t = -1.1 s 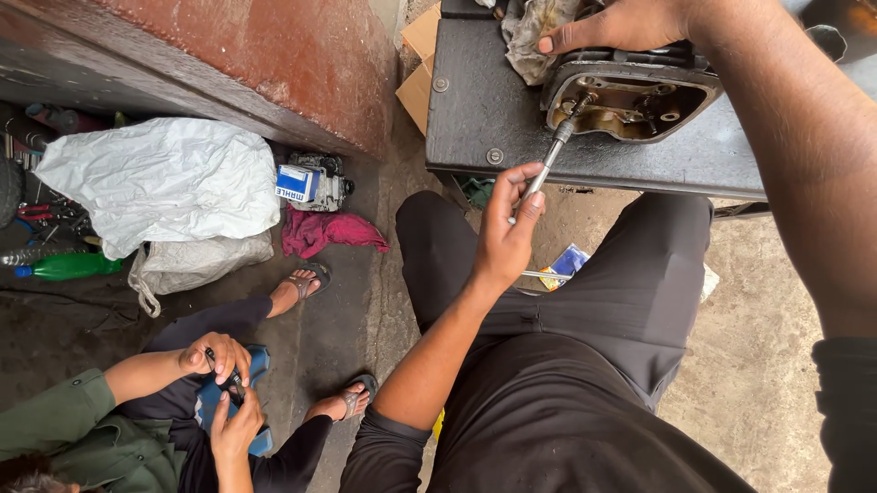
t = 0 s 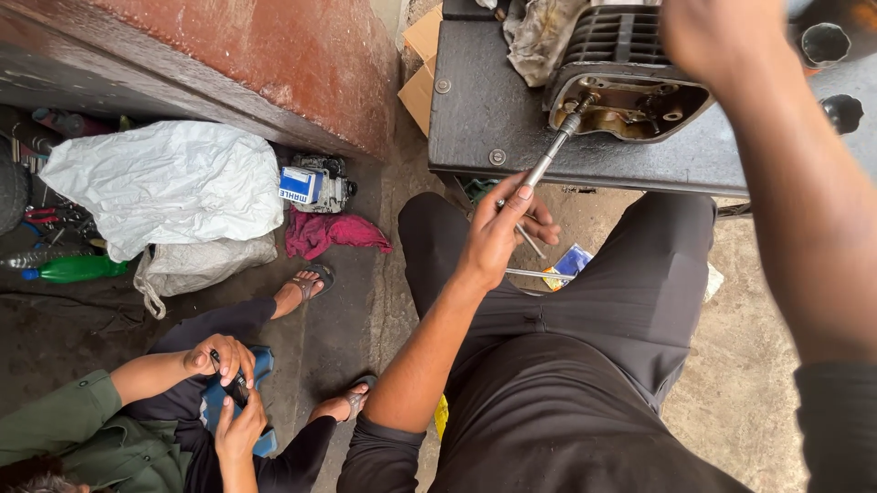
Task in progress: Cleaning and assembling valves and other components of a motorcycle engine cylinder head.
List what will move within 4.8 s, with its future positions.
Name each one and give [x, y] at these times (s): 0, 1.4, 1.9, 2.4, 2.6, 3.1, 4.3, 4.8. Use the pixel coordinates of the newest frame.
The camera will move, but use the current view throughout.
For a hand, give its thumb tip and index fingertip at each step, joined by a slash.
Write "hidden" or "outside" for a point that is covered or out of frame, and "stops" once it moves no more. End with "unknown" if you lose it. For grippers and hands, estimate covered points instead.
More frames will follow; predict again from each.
chrome T-handle socket wrench: [537, 173] [539, 182] [543, 185] [542, 189] [543, 193] [547, 189] [549, 169] [546, 165]
silver open-end spanner: hidden [574, 153] [625, 145] hidden hidden hidden [713, 133] [709, 133]
left hand: [523, 189]/[539, 175] [509, 189]/[555, 179] [542, 207]/[538, 186] [550, 198]/[546, 199] [554, 205]/[543, 201] [554, 211]/[540, 205] [547, 201]/[530, 187] [546, 197]/[528, 172]

